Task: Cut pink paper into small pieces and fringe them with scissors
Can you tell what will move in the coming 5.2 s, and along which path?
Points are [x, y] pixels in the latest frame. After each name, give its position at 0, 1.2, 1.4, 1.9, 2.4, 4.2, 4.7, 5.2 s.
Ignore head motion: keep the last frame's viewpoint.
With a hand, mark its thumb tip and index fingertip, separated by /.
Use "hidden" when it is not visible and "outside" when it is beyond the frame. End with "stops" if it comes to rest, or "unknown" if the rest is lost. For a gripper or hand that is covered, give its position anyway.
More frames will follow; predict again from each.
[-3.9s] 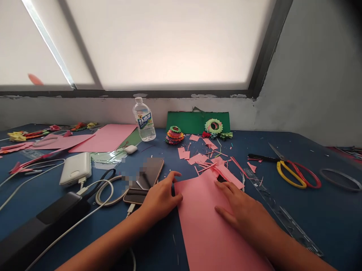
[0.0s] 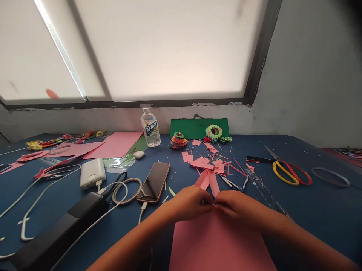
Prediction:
pink paper sheet: [219, 242] [229, 238] [228, 240] [203, 231] [194, 188] hidden hidden [233, 242]
clear plastic ruler: [267, 196] [267, 196] [267, 196] [267, 196] [280, 206] outside [225, 205] [227, 190]
left hand: [213, 208]/[211, 210] [195, 188]/[196, 188] [204, 206]/[207, 209] [188, 187]/[189, 193] [177, 163]/[174, 168] unknown
right hand: [219, 206]/[219, 212] [228, 202]/[228, 211] [223, 205]/[223, 212] [231, 194]/[233, 202] [244, 179]/[250, 179] outside/[199, 263] [213, 210]/[199, 203] [215, 185]/[202, 175]

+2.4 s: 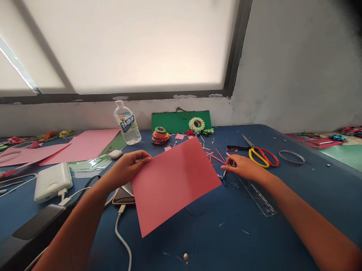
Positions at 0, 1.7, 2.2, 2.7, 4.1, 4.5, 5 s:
pink paper sheet: [174, 183] hidden hidden [213, 228] [211, 202] [210, 203] [216, 207]
clear plastic ruler: [253, 188] [219, 255] [205, 195] [206, 181] [222, 241] [255, 220] [274, 184]
right hand: [223, 167]/[229, 167] [200, 270]/[181, 256] [195, 202]/[182, 197] [196, 177]/[183, 168] [202, 246]/[184, 248] [234, 214]/[216, 204] [218, 186]/[207, 180]

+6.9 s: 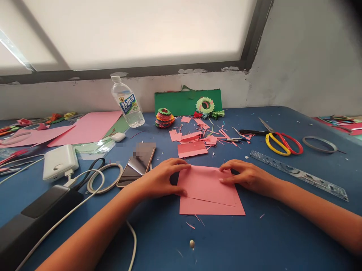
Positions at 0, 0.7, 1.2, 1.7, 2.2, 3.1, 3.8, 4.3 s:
pink paper sheet: [208, 191] [210, 192] [210, 192] [209, 190] [213, 190] [212, 195] [217, 193] [203, 199]
left hand: [187, 196]/[193, 167] [187, 209]/[194, 169] [185, 211]/[193, 169] [185, 210]/[194, 169] [184, 213]/[192, 170] [202, 199]/[209, 176] [196, 199]/[193, 172] [187, 166]/[195, 173]
right hand: [231, 177]/[220, 183] [235, 182]/[225, 190] [235, 183]/[225, 192] [236, 184]/[226, 193] [236, 184]/[227, 194] [219, 193]/[205, 176] [231, 200]/[220, 172] [257, 163]/[252, 155]

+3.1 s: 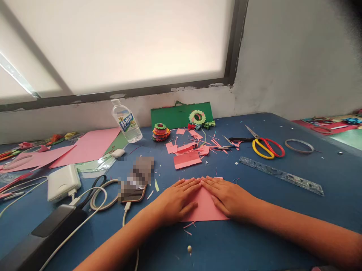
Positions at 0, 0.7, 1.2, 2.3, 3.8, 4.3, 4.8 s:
pink paper sheet: [204, 202] [208, 199] [197, 206] [183, 218] [191, 220] stops
clear plastic ruler: [281, 175] [281, 175] [279, 174] [229, 202] [217, 173] [232, 190] [232, 203]
left hand: [197, 206]/[203, 184] [192, 207]/[188, 182] [182, 177]/[190, 182] [213, 255]/[218, 230] unknown
right hand: [213, 199]/[200, 184] [222, 205]/[213, 180] [244, 168]/[240, 161] [227, 215]/[205, 216] [214, 180]/[196, 175] [219, 194]/[206, 189] [212, 204]/[200, 198]

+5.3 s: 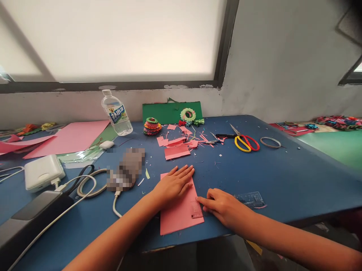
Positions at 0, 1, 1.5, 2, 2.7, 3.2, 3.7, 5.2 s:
pink paper sheet: [180, 202] [188, 203] [189, 202] [189, 202] [187, 212] [190, 221] [194, 213] [197, 178]
clear plastic ruler: [227, 205] [248, 168] stops
left hand: [192, 185]/[196, 171] [181, 190]/[178, 177] [182, 182]/[183, 174] [181, 183]/[185, 177] [167, 202]/[178, 188] [170, 205]/[177, 191] [179, 186]/[179, 189] unknown
right hand: [205, 208]/[195, 202] [210, 243]/[196, 195] [205, 217]/[195, 189] [206, 219]/[197, 190] [207, 206]/[200, 188] [206, 205]/[200, 189] [212, 190]/[209, 196] [214, 191]/[209, 185]

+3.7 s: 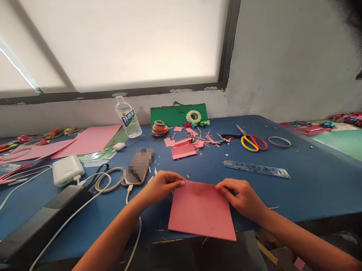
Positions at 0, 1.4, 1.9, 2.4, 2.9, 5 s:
pink paper sheet: [202, 209] [204, 176] [203, 193] [205, 183] hidden [166, 158]
red and yellow scissors: [251, 141] [251, 141] [251, 141] [251, 141] [250, 140] [231, 172]
right hand: [218, 187]/[216, 194] [220, 188]/[216, 183] [221, 188]/[215, 177] [255, 168]/[250, 160] [252, 145]/[255, 141] [240, 151]/[238, 193]

